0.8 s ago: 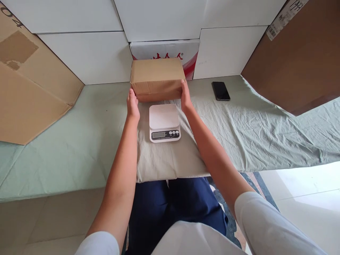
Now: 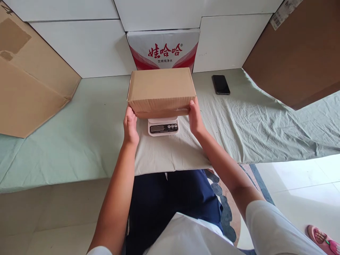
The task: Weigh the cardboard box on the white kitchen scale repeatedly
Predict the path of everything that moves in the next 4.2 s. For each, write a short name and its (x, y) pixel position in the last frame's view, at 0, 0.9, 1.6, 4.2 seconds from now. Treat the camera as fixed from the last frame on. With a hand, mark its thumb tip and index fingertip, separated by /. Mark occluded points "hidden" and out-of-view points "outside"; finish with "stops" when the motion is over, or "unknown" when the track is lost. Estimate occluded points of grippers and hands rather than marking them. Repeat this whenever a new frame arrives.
left hand: (127, 117)/(138, 100) (126, 118)/(138, 102) (109, 117)/(118, 98) (95, 84)/(103, 82)
right hand: (191, 101)/(187, 88) (191, 101)/(185, 89) (209, 96)/(205, 83) (209, 74)/(207, 72)

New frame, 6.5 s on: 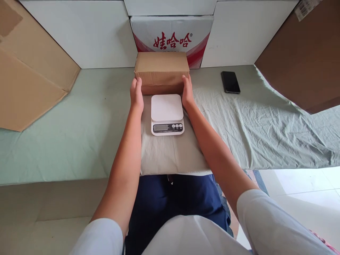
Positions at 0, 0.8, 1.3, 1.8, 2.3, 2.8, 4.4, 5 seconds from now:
small brown cardboard box: (162, 72) (166, 89) (167, 91) (167, 92) (167, 92) (167, 92) (168, 93) (165, 62)
left hand: (138, 74)/(144, 77) (142, 119)/(141, 100) (144, 119)/(142, 99) (142, 118)/(141, 98) (124, 115)/(116, 97) (122, 115)/(119, 97) (127, 118)/(135, 97) (128, 73)/(139, 68)

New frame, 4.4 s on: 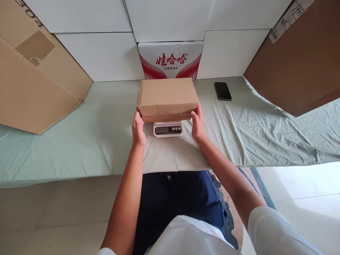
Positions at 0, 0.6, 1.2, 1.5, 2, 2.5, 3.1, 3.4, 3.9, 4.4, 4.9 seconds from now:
small brown cardboard box: (168, 100) (165, 76) (165, 84) (164, 85) (165, 85) (165, 84) (167, 89) (164, 97) stops
left hand: (134, 120)/(141, 104) (136, 84)/(144, 81) (137, 89)/(143, 85) (118, 89)/(126, 83) (142, 89)/(149, 87) (142, 89)/(149, 88) (136, 109)/(145, 98) (134, 122)/(143, 109) (136, 121)/(144, 108) (136, 120)/(145, 108) (129, 120)/(137, 104)
right hand: (193, 110)/(191, 96) (186, 82)/(187, 70) (184, 85)/(185, 79) (199, 84)/(201, 79) (186, 86)/(184, 83) (183, 86)/(179, 83) (189, 99)/(187, 87) (186, 111)/(185, 97) (188, 110)/(187, 98) (188, 111)/(187, 99) (196, 106)/(199, 94)

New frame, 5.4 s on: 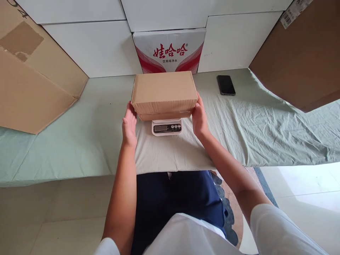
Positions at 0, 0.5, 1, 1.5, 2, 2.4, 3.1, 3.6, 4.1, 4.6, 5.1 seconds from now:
small brown cardboard box: (164, 95) (162, 81) (163, 76) (164, 79) (164, 80) (161, 64) (164, 95) (164, 94) (164, 95) (163, 70) (164, 81)
left hand: (121, 119)/(132, 101) (125, 102)/(138, 92) (133, 81)/(144, 80) (132, 82)/(143, 79) (135, 84)/(144, 81) (120, 71)/(138, 69) (125, 118)/(139, 103) (95, 113)/(112, 94) (129, 114)/(142, 100) (131, 79)/(143, 73) (136, 86)/(146, 81)
right hand: (195, 103)/(193, 91) (188, 95)/(186, 82) (184, 77)/(181, 73) (185, 80)/(184, 76) (183, 82)/(179, 78) (183, 76)/(182, 66) (187, 111)/(186, 96) (199, 103)/(202, 86) (190, 105)/(190, 88) (186, 72)/(185, 62) (184, 80)/(185, 73)

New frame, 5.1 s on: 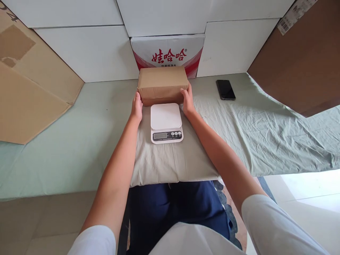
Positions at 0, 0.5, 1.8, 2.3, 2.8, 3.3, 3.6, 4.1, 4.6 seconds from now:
small brown cardboard box: (163, 86) (163, 85) (164, 101) (165, 101) (165, 101) (165, 101) (164, 101) (158, 75) (160, 85)
left hand: (134, 91)/(144, 86) (136, 92)/(146, 89) (129, 127)/(142, 111) (115, 124)/(125, 106) (122, 126)/(134, 107) (135, 129)/(141, 109) (138, 129)/(140, 110) (132, 90)/(135, 81) (127, 90)/(135, 84)
right hand: (184, 85)/(184, 78) (181, 89)/(179, 84) (189, 117)/(188, 100) (223, 100)/(221, 88) (197, 115)/(195, 98) (187, 119)/(190, 100) (185, 121)/(193, 100) (179, 88)/(181, 73) (184, 87)/(184, 80)

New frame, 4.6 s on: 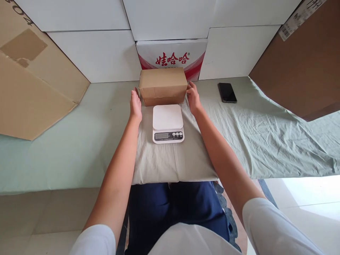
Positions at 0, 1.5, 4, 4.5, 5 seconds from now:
small brown cardboard box: (163, 86) (168, 102) (164, 83) (167, 98) (167, 102)
left hand: (131, 90)/(139, 85) (137, 124)/(140, 105) (135, 92)/(145, 86) (130, 125)/(142, 105) (131, 124)/(143, 108)
right hand: (187, 89)/(186, 82) (191, 118)/(192, 102) unknown

